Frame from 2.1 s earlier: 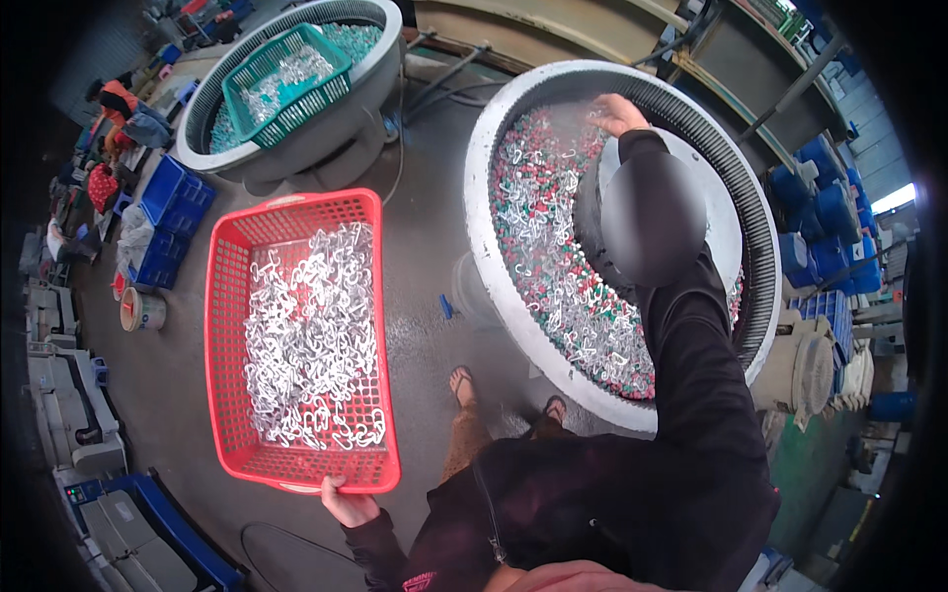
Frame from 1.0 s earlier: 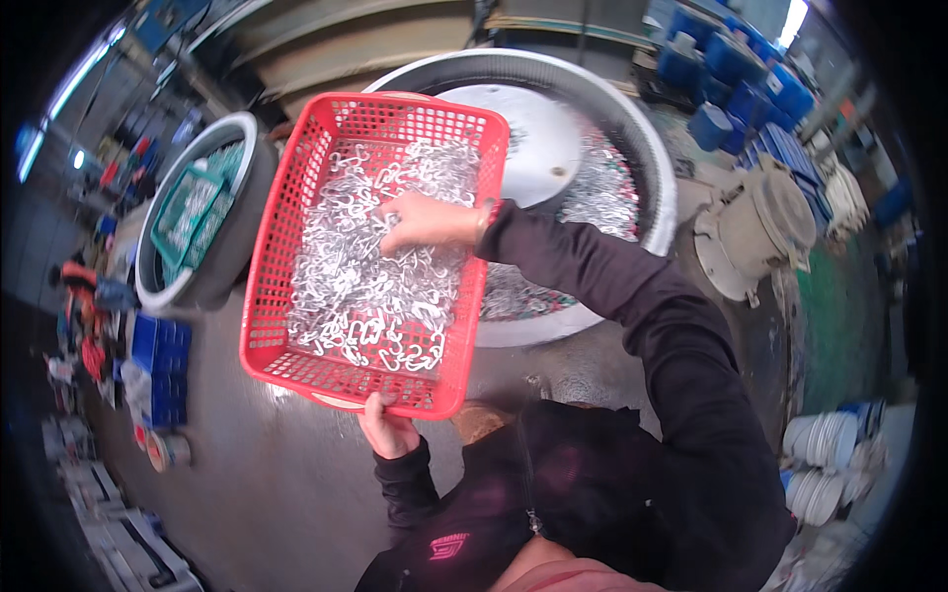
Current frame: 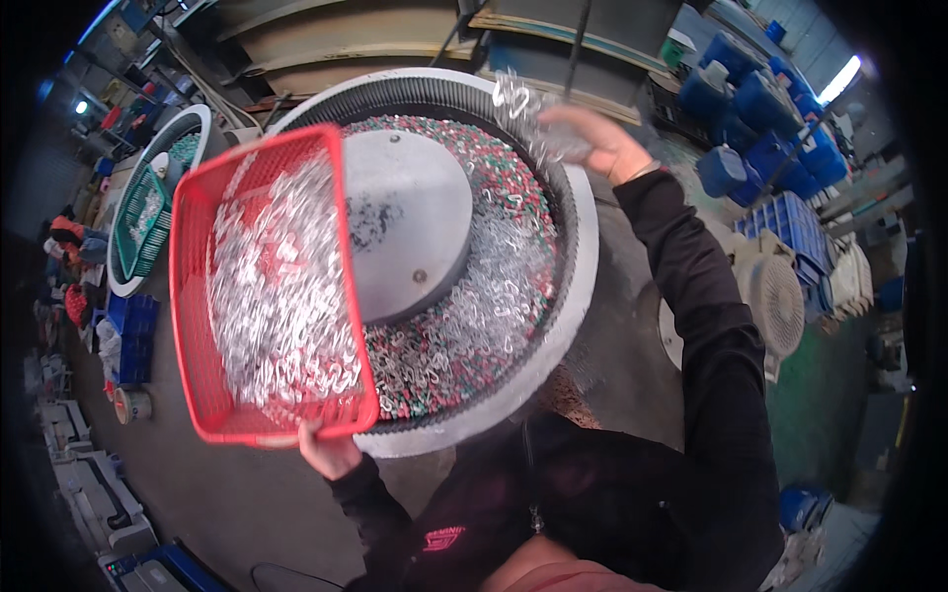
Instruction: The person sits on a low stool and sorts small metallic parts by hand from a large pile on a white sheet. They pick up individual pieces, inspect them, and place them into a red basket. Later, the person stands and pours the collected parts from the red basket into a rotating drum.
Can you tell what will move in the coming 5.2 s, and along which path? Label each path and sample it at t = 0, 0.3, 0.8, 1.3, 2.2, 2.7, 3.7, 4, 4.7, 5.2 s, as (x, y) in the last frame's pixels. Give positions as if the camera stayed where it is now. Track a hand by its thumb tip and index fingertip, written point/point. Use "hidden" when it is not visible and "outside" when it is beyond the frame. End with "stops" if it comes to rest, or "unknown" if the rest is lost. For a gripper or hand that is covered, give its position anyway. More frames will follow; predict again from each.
red plastic basket: (275, 289) (255, 394) (380, 422) (448, 314) (444, 255) (474, 429) (495, 350) (506, 319) (507, 288) (486, 310)
pile of silver metal hooks: (284, 293) (265, 397) (386, 414) (452, 320) (461, 252) (488, 420) (518, 376) (529, 349) (536, 317) (516, 322)
handful of silver metal hooks: (530, 118) (463, 117) hidden hidden hidden hidden hidden hidden hidden hidden
handful of silver metal hooks: hidden hidden hidden hidden (410, 51) (376, 119) hidden hidden hidden hidden
handful of silver metal hooks: hidden hidden hidden hidden hidden hidden hidden (483, 266) (497, 266) (473, 73)
left hand: (314, 421)/(309, 411) (366, 492)/(342, 482) (538, 473)/(536, 473) (582, 362)/(577, 361) (600, 283)/(588, 287) (673, 363)/(644, 404) (616, 396)/(596, 399) (622, 397)/(617, 392) (641, 365)/(623, 366) (656, 364)/(632, 369)
right hand: (542, 113)/(532, 111) (456, 89)/(454, 100) (390, 134)/(372, 135) (549, 374)/(479, 381) (415, 33)/(394, 48) (380, 111)/(358, 105) (529, 286)/(479, 299) (507, 255)/(492, 251) (529, 262)/(485, 260) (480, 73)/(451, 95)

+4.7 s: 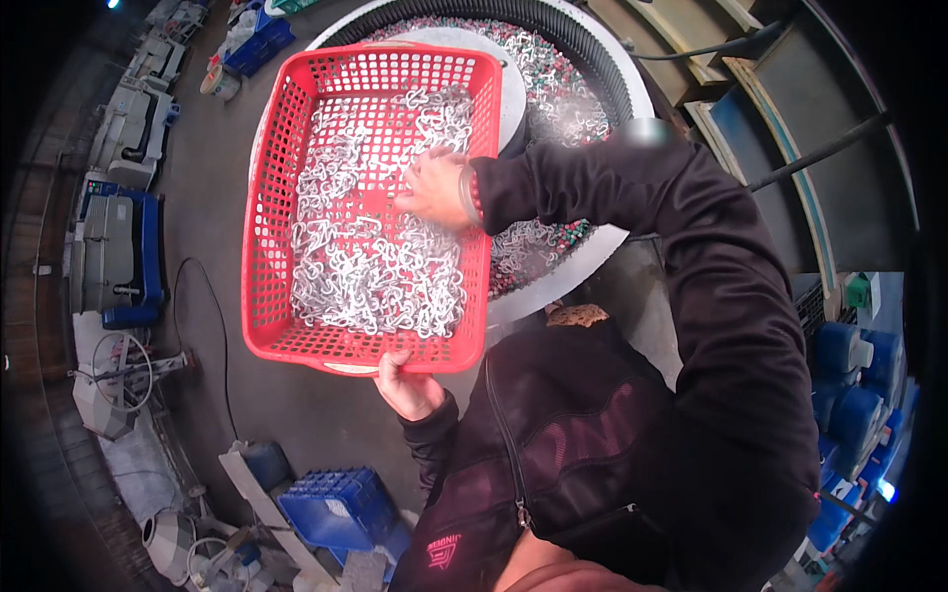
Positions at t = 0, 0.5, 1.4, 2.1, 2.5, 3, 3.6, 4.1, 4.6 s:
red plastic basket: (375, 210) (363, 212) (313, 258) (293, 268) (290, 264) (263, 254) (266, 259) (250, 267) (261, 259)
pile of silver metal hooks: (373, 244) (370, 237) (312, 290) (292, 295) (289, 291) (278, 276) (275, 285) (256, 299) (265, 295)
handful of silver metal hooks: (419, 200) (521, 51) hidden hidden hidden hidden hidden hidden hidden
handful of silver metal hooks: hidden hidden hidden (336, 322) (311, 258) (602, 160) hidden hidden hidden
left hand: (399, 352)/(391, 338) (408, 367)/(396, 349) (365, 350)/(354, 339) (329, 374)/(321, 355) (301, 372)/(295, 351) (293, 374)/(274, 348) (294, 337)/(284, 325) (267, 351)/(255, 326) (263, 348)/(258, 326)
right hand: (447, 221)/(416, 189) (511, 53)/(492, 58) (332, 296)/(315, 250) (355, 326)/(334, 312) (301, 239)/(314, 244) (608, 145)/(608, 148) (473, 154)/(458, 138) (311, 250)/(309, 210) (318, 259)/(313, 243)

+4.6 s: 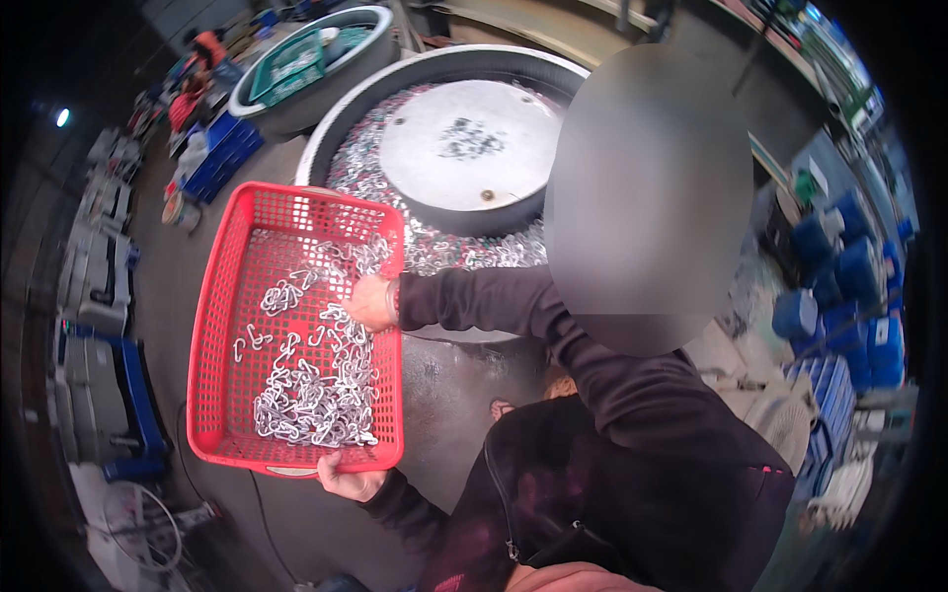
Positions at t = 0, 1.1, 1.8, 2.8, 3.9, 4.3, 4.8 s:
red plastic basket: (299, 329) (371, 88) outside outside (627, 36) (592, 134) (598, 180)
pile of silver metal hooks: (315, 377) (364, 131) (484, 32) (527, 19) (659, 82) hidden hidden
left hand: (334, 452)/(314, 425) (297, 206)/(296, 167) (433, 13)/outside (484, 11)/outside (589, 57)/outside (604, 214)/(541, 123) (484, 264)/(406, 221)
right hand: (367, 325)/(354, 307) (579, 175)/(580, 149) (689, 205)/(680, 191) (630, 174)/(626, 147) (608, 130)/(616, 110) (670, 106)/(648, 98) (652, 83)/(642, 78)

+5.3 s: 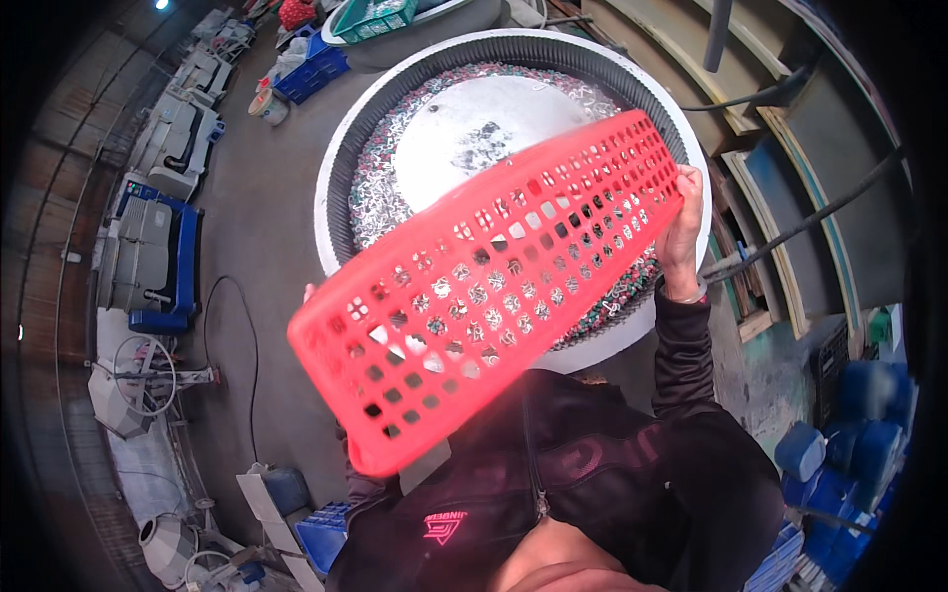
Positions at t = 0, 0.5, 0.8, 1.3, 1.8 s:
red plastic basket: (489, 284) (512, 285) (505, 280) (426, 187) (447, 220)
left hand: (353, 324)/(329, 288) (400, 331)/(377, 307) (391, 325)/(372, 301) (373, 318)/(344, 282) (415, 340)/(381, 298)
right hand: (676, 180)/(665, 175) (674, 239)/(671, 223) (665, 244)/(656, 228) (566, 113)/(583, 52) (480, 160)/(486, 150)

